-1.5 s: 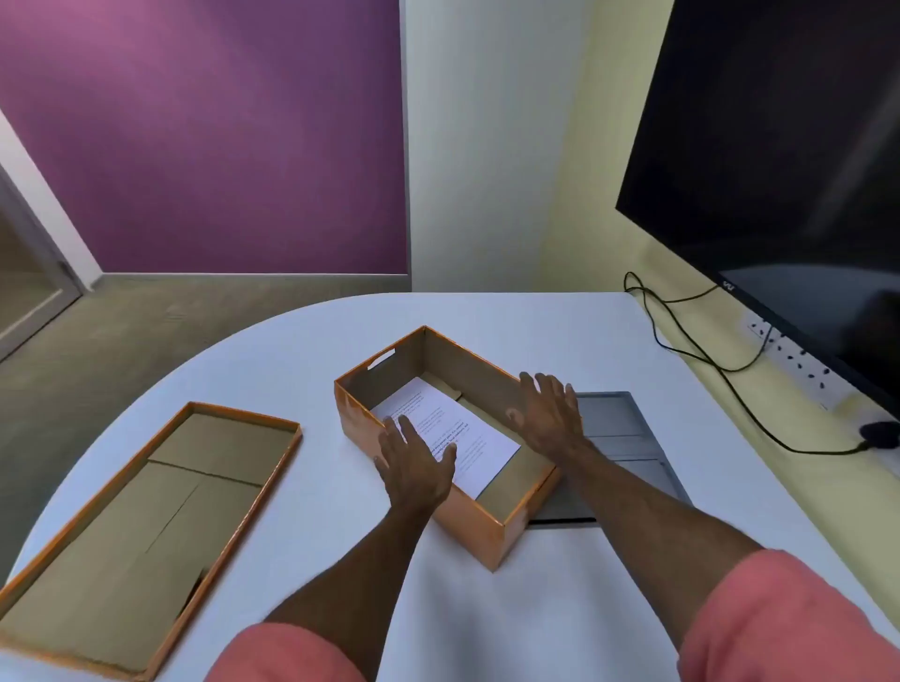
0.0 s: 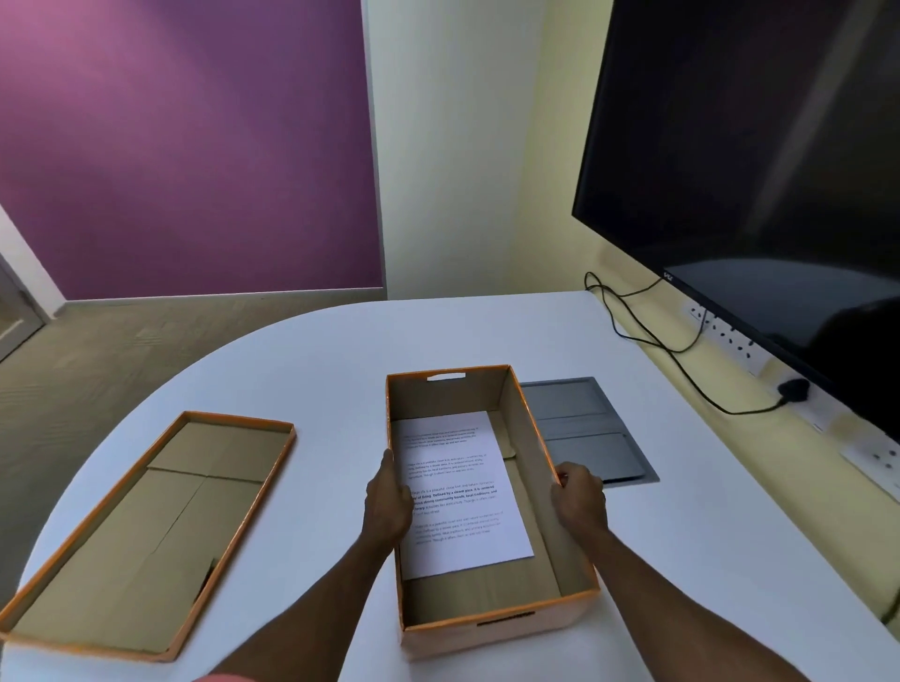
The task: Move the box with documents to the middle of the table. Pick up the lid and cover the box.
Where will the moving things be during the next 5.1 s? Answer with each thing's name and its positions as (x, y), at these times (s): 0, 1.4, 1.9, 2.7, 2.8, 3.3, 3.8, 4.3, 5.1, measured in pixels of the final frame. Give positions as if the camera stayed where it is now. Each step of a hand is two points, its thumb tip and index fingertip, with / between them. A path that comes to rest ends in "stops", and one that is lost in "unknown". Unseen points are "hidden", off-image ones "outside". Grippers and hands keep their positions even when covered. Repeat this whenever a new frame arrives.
orange cardboard box with documents: (481, 506) (478, 562) stops
orange box lid: (157, 527) (157, 527) (157, 527) (156, 531) (158, 532) (163, 532) (202, 488) (350, 486) (500, 500)
left hand: (406, 483)/(403, 461) (352, 585)/(316, 550) (174, 569)/(144, 537) (83, 553)/(65, 528) (72, 555)/(65, 538) (53, 550)/(68, 549) (105, 507)/(100, 505) (237, 499)/(249, 499) (486, 406)/(445, 386)
right hand: (560, 489)/(555, 486) (464, 559)/(491, 523) (226, 552)/(261, 499) (215, 549)/(231, 510) (218, 550)/(231, 513) (211, 521)/(231, 505) (303, 474)/(301, 443) (452, 480)/(437, 452) (455, 353)/(447, 360)

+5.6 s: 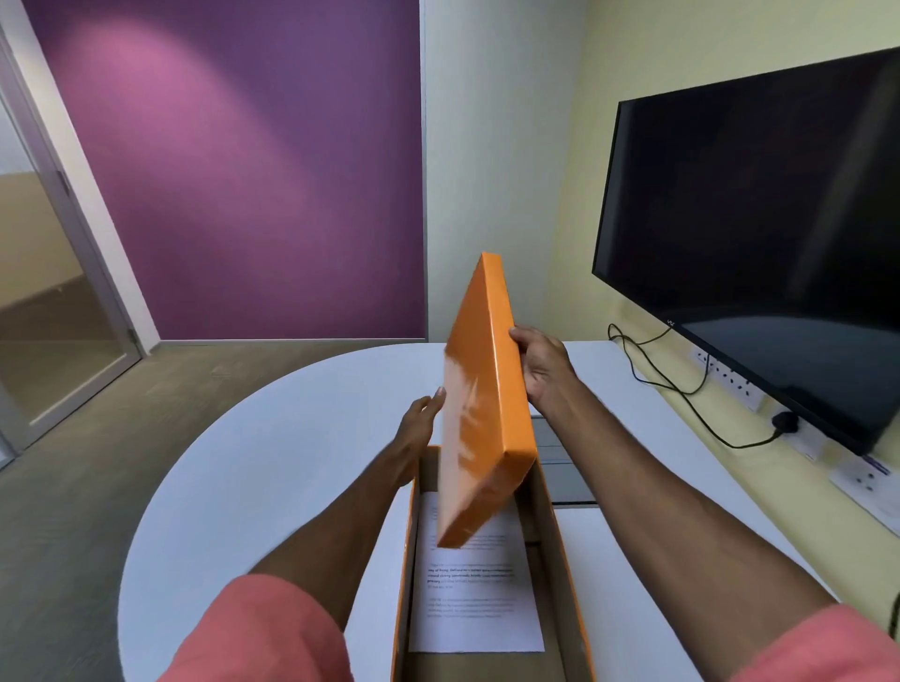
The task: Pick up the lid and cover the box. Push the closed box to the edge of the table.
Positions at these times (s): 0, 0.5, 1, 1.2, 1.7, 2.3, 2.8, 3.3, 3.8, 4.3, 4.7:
orange box lid: (482, 401) (473, 439) (479, 510) (481, 532) (486, 528) (486, 552) (486, 561) (485, 564) (487, 562) (488, 563) (485, 571)
left hand: (439, 387)/(437, 400) (408, 434)/(402, 449) (416, 484)/(399, 486) (425, 504)/(403, 503) (430, 504)/(413, 502) (432, 524)/(409, 516) (435, 537)/(412, 528) (433, 546)/(404, 530) (464, 519)/(422, 486) (455, 529)/(415, 503) (453, 548)/(414, 516)
right hand: (506, 334)/(502, 330) (528, 374)/(526, 370) (523, 480)/(537, 470) (526, 500)/(546, 490) (529, 503)/(548, 491) (531, 525)/(551, 517) (537, 539)/(557, 531) (531, 543)/(566, 521) (495, 516)/(529, 483) (513, 534)/(556, 501) (521, 549)/(563, 521)

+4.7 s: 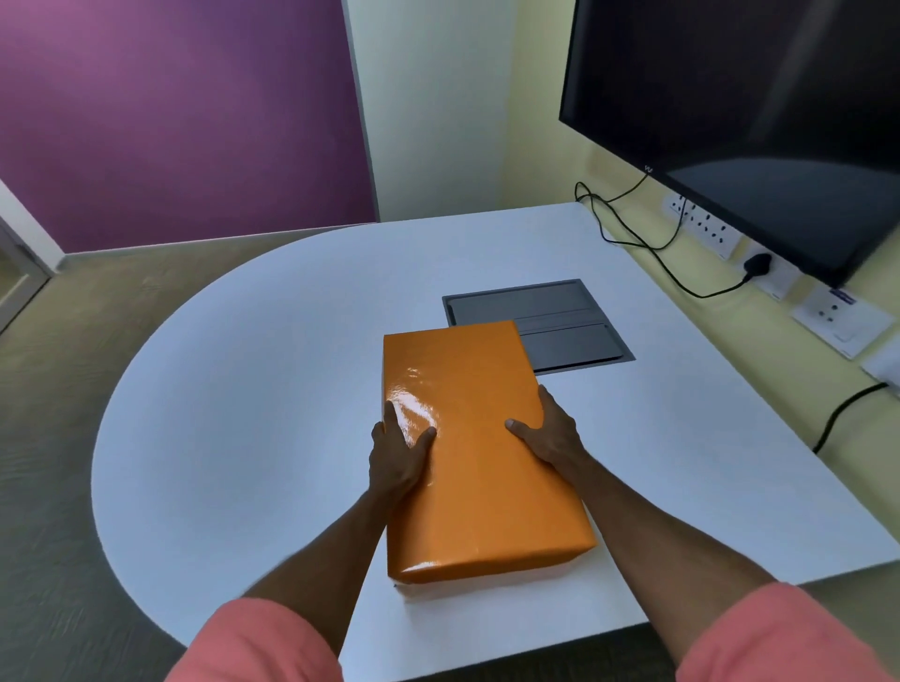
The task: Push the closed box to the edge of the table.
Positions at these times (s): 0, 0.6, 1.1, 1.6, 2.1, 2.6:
orange cardboard box with documents: (492, 579) (607, 575) (855, 562) outside hidden hidden
orange box lid: (471, 444) (569, 431) (728, 430) (784, 432) stops
left hand: (437, 428)/(392, 403) (530, 402)/(478, 375) (690, 404)/(622, 384) (753, 410)/(680, 390) (762, 411)/(690, 392) (733, 402)/(674, 376)
right hand: (504, 419)/(544, 387) (606, 403)/(647, 376) (763, 398)/(789, 371) (822, 405)/(836, 374) (829, 403)/(842, 372) (804, 381)/(823, 350)

